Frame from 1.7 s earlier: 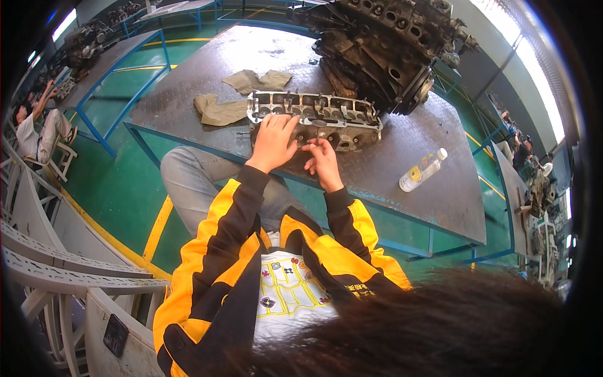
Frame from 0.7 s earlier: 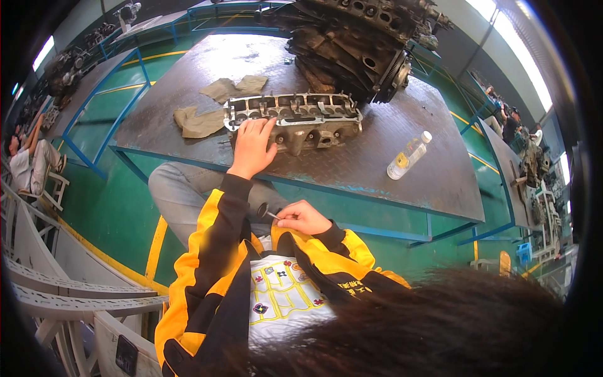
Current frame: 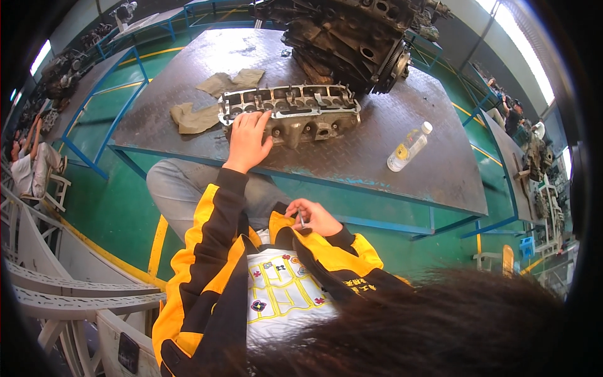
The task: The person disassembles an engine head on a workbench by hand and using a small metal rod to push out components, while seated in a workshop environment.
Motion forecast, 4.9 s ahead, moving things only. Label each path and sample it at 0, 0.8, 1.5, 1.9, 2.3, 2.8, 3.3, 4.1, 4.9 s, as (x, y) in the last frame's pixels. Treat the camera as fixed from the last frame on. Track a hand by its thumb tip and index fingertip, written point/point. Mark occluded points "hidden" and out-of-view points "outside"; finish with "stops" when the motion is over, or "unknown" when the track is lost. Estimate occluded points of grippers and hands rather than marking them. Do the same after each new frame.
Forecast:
small metal engine valve (thin stem with round head): (301, 220) (289, 216) (311, 180) (331, 156) hidden hidden hidden hidden hidden
right hand: (293, 227)/(290, 212) (296, 240)/(288, 234) (311, 200)/(306, 188) (326, 171)/(321, 158) (281, 221)/(275, 212) (282, 219)/(273, 209) (282, 216)/(273, 208) stops

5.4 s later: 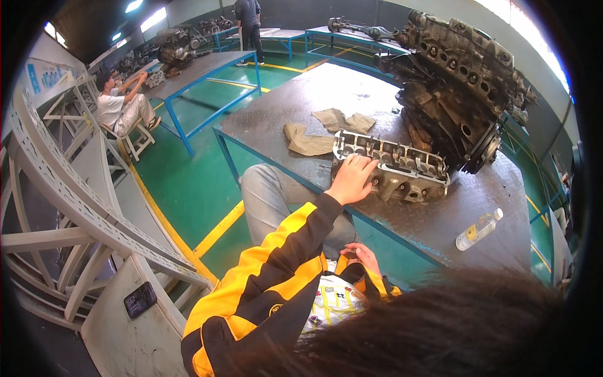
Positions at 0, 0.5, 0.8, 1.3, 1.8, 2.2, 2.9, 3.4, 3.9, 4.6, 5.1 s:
small metal engine valve (thin stem with round head): hidden (354, 257) (353, 255) (354, 254) (355, 255) (355, 254) (356, 256) (355, 257) (345, 253) (330, 261) (340, 249)
right hand: (357, 249)/(348, 247) (359, 249)/(350, 248) (361, 248)/(351, 247) (362, 247)/(352, 246) (363, 247)/(353, 246) (364, 248)/(355, 247) (366, 247)/(355, 249) (363, 248)/(353, 250) (350, 253)/(343, 254) (333, 252)/(327, 259) (342, 236)/(336, 245)

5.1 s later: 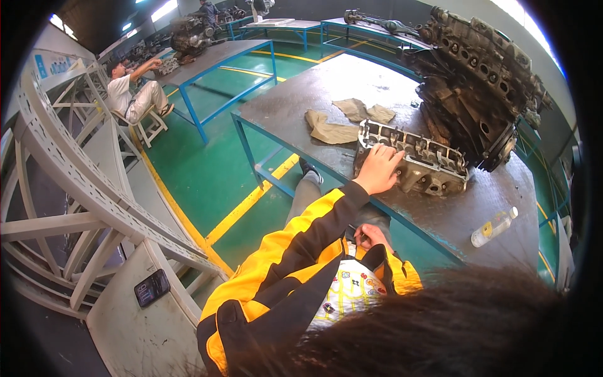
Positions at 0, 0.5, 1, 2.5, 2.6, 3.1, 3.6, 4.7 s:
right hand: (363, 226)/(356, 235) (369, 226)/(361, 233) (384, 217)/(378, 223) (380, 215)/(374, 216) (378, 216)/(372, 217) (370, 220)/(365, 219) (355, 221)/(351, 217) (334, 208)/(333, 191)

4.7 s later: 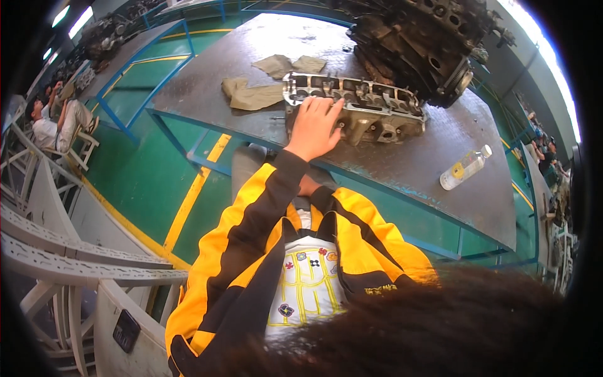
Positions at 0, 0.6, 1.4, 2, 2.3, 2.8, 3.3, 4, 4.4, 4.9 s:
left hand: (341, 127)/(346, 99) (336, 124)/(346, 99) (334, 123)/(343, 100) (335, 123)/(348, 98) (337, 124)/(350, 99) (369, 201)/(370, 195) (371, 216)/(362, 210) (362, 206)/(353, 204) stops
right hand: (276, 179)/(270, 161) (278, 180)/(275, 175) (276, 180)/(273, 175) (276, 182)/(273, 171) (278, 179)/(275, 173) (280, 181)/(286, 179) stops

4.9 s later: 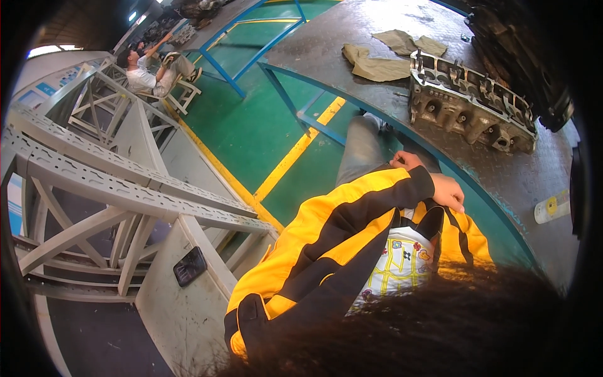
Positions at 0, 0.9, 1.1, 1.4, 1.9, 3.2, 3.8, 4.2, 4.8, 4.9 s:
small metal engine valve (thin stem with round head): hidden (389, 150) (397, 143) (396, 146) (401, 142) (390, 152) (386, 159) (384, 161) hidden hidden
left hand: (461, 212)/(456, 208) (459, 209)/(456, 205) (460, 208)/(457, 204) (458, 207)/(456, 203) (459, 208)/(456, 204) (457, 208)/(459, 202) (457, 208)/(458, 204) (457, 208)/(458, 203) (419, 150)/(419, 159) (385, 107)/(384, 115)
right hand: (391, 162)/(396, 163) (389, 155)/(392, 158) (394, 148)/(396, 157) (393, 147)/(393, 159) (396, 145)/(396, 157) (387, 160)/(390, 160) stops

